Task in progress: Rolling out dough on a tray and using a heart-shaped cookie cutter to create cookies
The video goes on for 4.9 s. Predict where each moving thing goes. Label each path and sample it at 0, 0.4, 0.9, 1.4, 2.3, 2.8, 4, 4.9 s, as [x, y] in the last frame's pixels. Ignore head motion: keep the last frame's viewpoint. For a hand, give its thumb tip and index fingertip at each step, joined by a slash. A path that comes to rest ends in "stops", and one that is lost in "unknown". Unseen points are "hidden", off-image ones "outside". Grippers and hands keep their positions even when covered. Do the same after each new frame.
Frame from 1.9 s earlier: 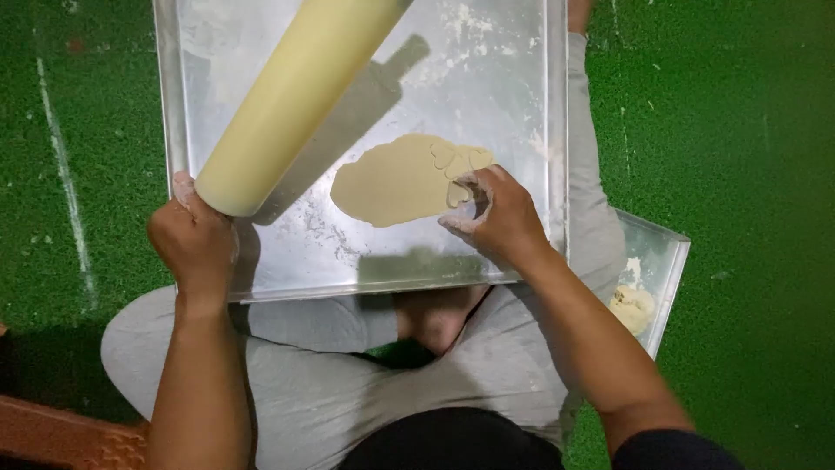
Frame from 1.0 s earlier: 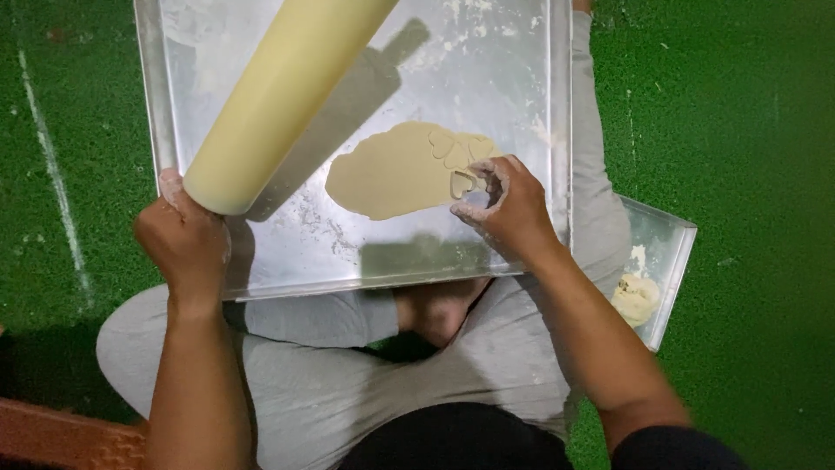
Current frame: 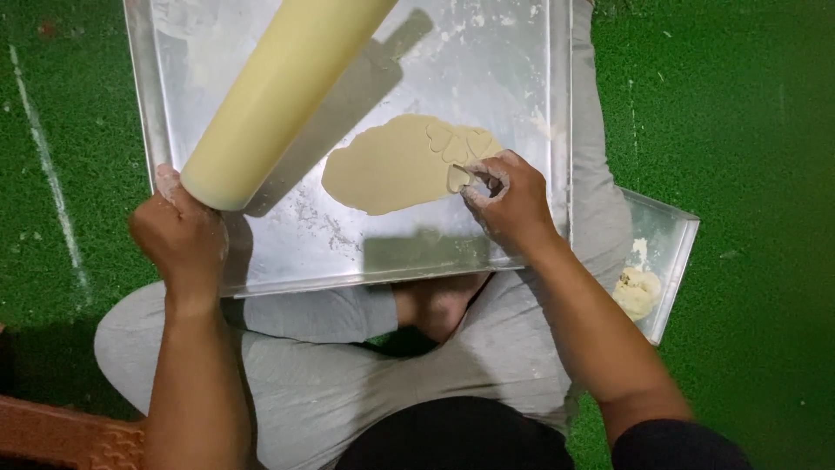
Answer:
pale yellow rolling pin: [287, 81] [290, 82] [291, 84] [332, 106] [400, 187] [397, 183] [398, 180] [266, 53]
left hand: [168, 168]/[201, 208] [170, 169]/[201, 210] [170, 168]/[201, 214] [192, 168]/[217, 219] [282, 187]/[282, 232] [279, 182]/[285, 222] [281, 176]/[288, 222] [157, 165]/[218, 196]
right hand: [467, 192]/[469, 171] [471, 197]/[469, 162] [456, 200]/[459, 170] [527, 156]/[539, 124] [494, 134]/[497, 143] [489, 134]/[497, 142] [492, 135]/[498, 140] [447, 188]/[462, 164]

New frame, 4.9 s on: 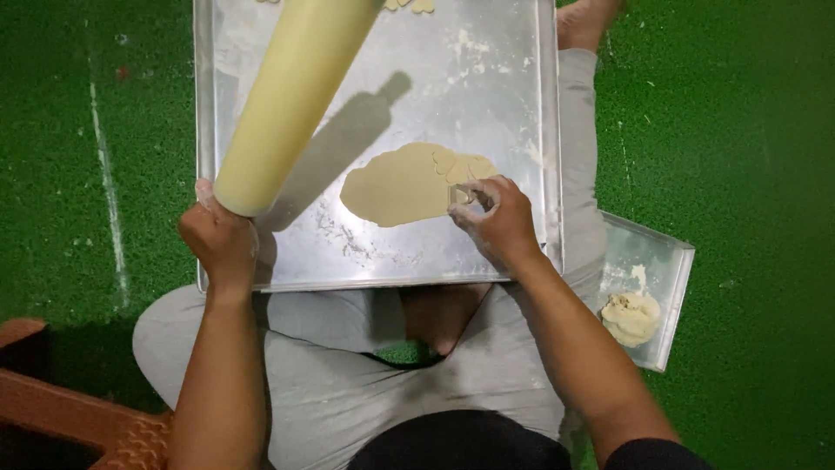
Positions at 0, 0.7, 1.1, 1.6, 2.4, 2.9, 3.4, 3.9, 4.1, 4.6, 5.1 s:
pale yellow rolling pin: [295, 91] [251, 89] [265, 96] [267, 96] [283, 98] [285, 98] [306, 100] [393, 168] [390, 166] stops
heart-shaped metal cookie cutter: [461, 197] [432, 162] [421, 157] [416, 154] [416, 153] [416, 153] [416, 150] hidden hidden hidden hidden
left hand: [196, 183]/[246, 212] [178, 188]/[238, 212] [185, 186]/[237, 211] [181, 188]/[235, 211] [190, 188]/[232, 210] [186, 190]/[238, 216] [206, 184]/[233, 213] [290, 177]/[290, 217] [285, 176]/[284, 217] [276, 173]/[286, 214] [280, 168]/[286, 212]
right hand: [450, 210]/[465, 189] [417, 178]/[436, 151] [412, 169]/[426, 147] [407, 166]/[421, 144] [416, 173]/[429, 148] [404, 168]/[421, 146] [424, 152]/[444, 122] [468, 95]/[477, 106] [467, 99]/[473, 111] [461, 110]/[471, 122] [464, 116]/[479, 128]

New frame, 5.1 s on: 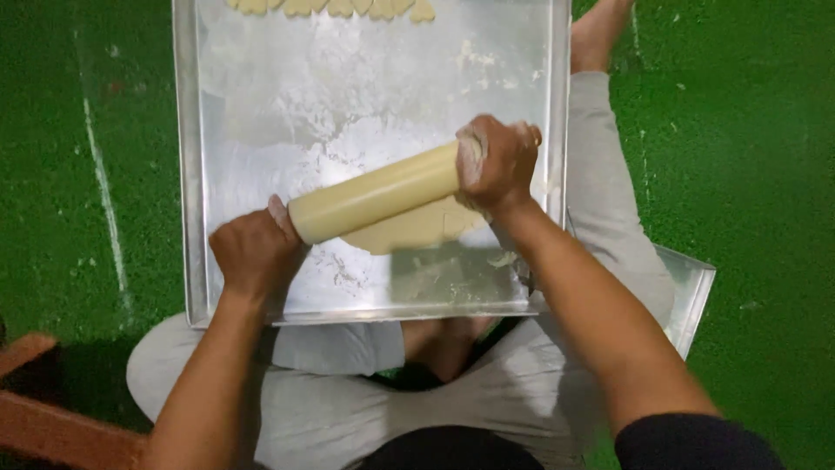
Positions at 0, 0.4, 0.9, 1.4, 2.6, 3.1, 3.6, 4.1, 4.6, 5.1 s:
pale yellow rolling pin: [376, 193] [377, 195] [378, 196] [374, 194] [315, 100] [312, 102] [316, 105] [316, 109] [372, 154] [391, 218]
heart-shaped metal cookie cutter: hidden hidden hidden hidden [415, 181] [455, 161] [424, 204] stops
left hand: [270, 200]/[278, 242] [271, 203]/[282, 244] [272, 205]/[281, 245] [264, 198]/[275, 238] [203, 192]/[238, 220] [197, 193]/[235, 220] [195, 194]/[234, 220] [194, 194]/[232, 221] [226, 197]/[256, 241] [275, 215]/[288, 259]
right hand: [454, 142]/[472, 152] [455, 151]/[466, 149] [460, 156]/[461, 146] [455, 150]/[464, 144] [399, 199]/[416, 175] [454, 184]/[464, 150] [433, 219]/[419, 183] [431, 219]/[418, 181] [548, 139]/[546, 120] [482, 166]/[492, 173]

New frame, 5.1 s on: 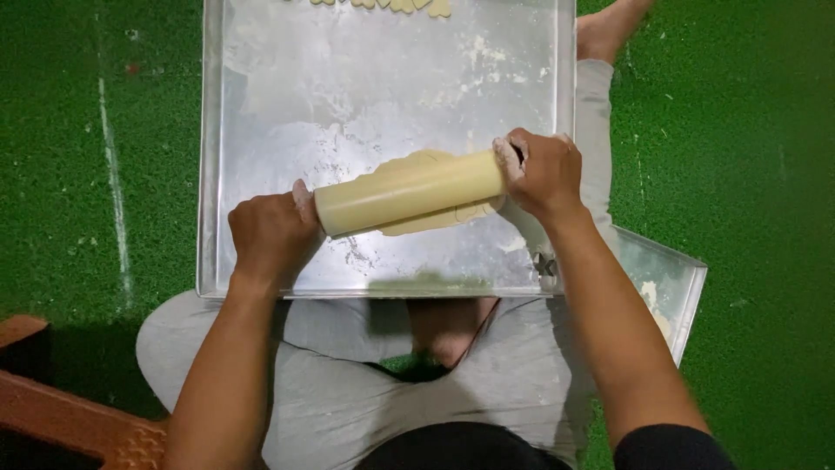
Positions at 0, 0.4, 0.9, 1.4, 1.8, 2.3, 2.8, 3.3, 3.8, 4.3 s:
pale yellow rolling pin: [408, 193] [405, 191] [404, 190] [406, 188] [416, 189] [418, 191] [365, 99] [270, 74] [265, 75] [297, 79]
heart-shaped metal cookie cutter: [442, 182] [442, 182] [442, 182] [442, 182] [442, 182] [442, 182] [442, 182] [442, 178] [473, 164] [486, 141]
heart-shaped dough piece: [442, 182] [442, 182] [442, 182] [442, 182] [442, 182] [442, 182] [442, 182] [442, 179] [475, 165] [486, 142]
left hand: [294, 183]/[304, 229] [292, 182]/[298, 225] [291, 181]/[293, 228] [295, 180]/[292, 220] [304, 181]/[306, 222] [305, 186]/[308, 226] [247, 179]/[262, 210] [180, 172]/[234, 197] [176, 175]/[235, 197] [186, 175]/[239, 202]
right hand: [500, 146]/[508, 155] [500, 146]/[507, 157] [499, 148]/[502, 159] [500, 153]/[504, 154] [502, 157]/[501, 151] [513, 161]/[504, 152] [504, 155]/[518, 143] [426, 191]/[449, 174] [465, 181]/[482, 163] [479, 154]/[494, 151]

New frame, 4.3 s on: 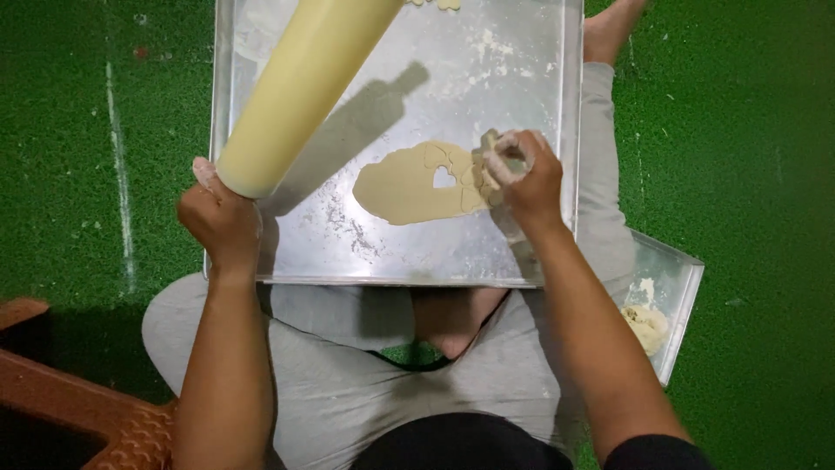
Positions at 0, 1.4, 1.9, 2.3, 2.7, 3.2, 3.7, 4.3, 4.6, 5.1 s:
pale yellow rolling pin: [307, 72] [282, 70] [283, 71] [291, 69] [294, 72] [307, 74] [301, 76] [301, 77] stops
heart-shaped metal cookie cutter: [492, 142] hidden hidden hidden [493, 187] [449, 206] stops
heart-shaped dough piece: [492, 144] hidden [426, 164] [417, 161] stops
right hand: [485, 155]/[500, 153] [439, 202]/[437, 186] [424, 174]/[427, 162] [452, 143]/[455, 136] [487, 204]/[501, 174] [440, 221]/[451, 195] [441, 222]/[451, 188] [444, 213]/[451, 192] [444, 212]/[451, 191] [490, 208]/[494, 167]

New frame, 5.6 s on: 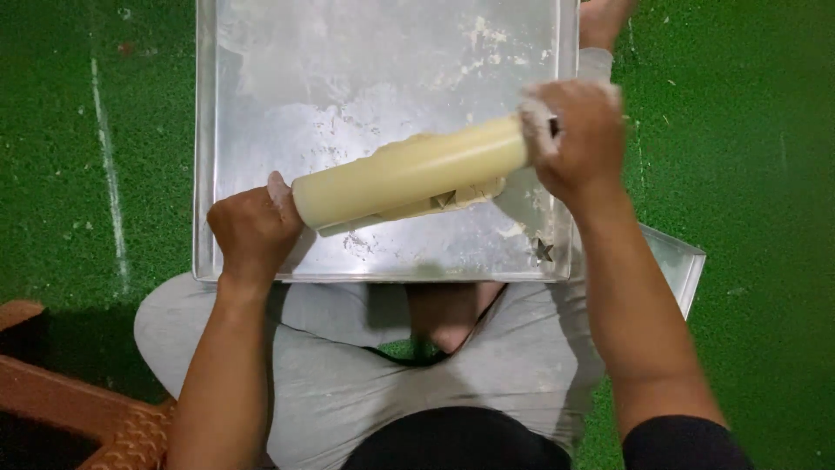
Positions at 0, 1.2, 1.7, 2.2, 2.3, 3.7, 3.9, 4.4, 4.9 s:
pale yellow rolling pin: [411, 171] [404, 203] [405, 204] [406, 199] [408, 199] [313, 71] [306, 63] [239, 38] [302, 52]
heart-shaped dough piece: [408, 151] [408, 151] [408, 151] [408, 151] [408, 151] [413, 154] [424, 143] outside outside
left hand: [277, 178]/[274, 220] [282, 189]/[283, 230] [284, 191]/[283, 231] [285, 183]/[286, 222] [286, 185]/[287, 224] [182, 162]/[230, 192] [169, 161]/[231, 190] [175, 162]/[226, 195] [189, 154]/[233, 189]
right hand: [527, 107]/[530, 94] [504, 166]/[525, 189] [504, 167]/[521, 191] [503, 167]/[518, 190] [501, 171]/[518, 189] [419, 170]/[422, 139] [428, 153]/[431, 131] outside outside

